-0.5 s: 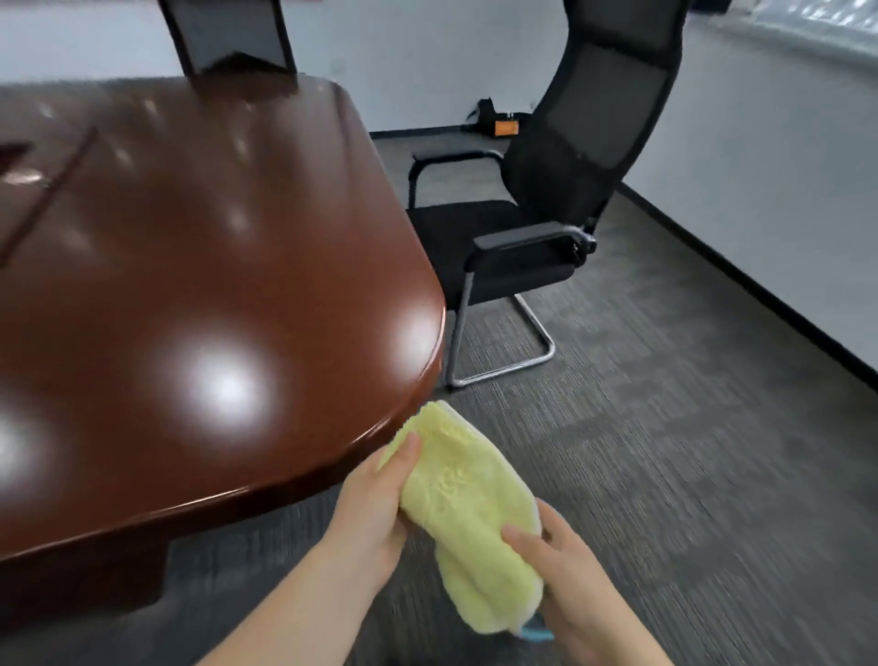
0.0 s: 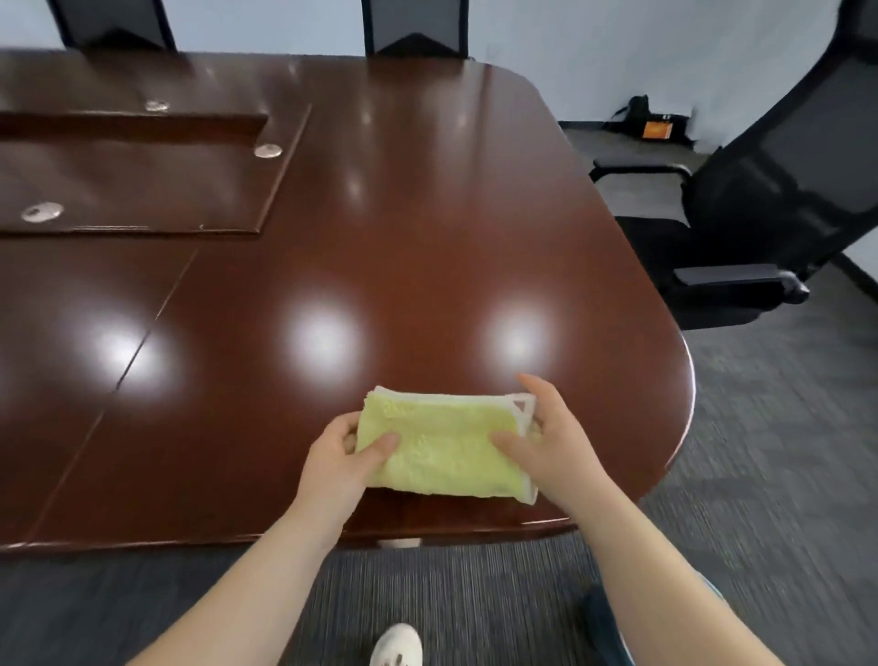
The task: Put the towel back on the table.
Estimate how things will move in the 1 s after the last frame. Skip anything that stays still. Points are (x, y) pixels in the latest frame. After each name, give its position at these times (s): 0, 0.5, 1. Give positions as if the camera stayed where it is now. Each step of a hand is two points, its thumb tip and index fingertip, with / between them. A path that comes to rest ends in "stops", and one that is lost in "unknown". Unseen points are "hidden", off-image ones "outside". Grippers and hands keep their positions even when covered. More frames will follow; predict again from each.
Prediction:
yellow-green towel: (447, 444) (389, 454) (413, 477)
left hand: (395, 432)/(381, 411) (368, 457)/(357, 409) (403, 485)/(389, 432)
right hand: (491, 433)/(507, 369) (367, 452)/(382, 400) (408, 522)/(425, 470)

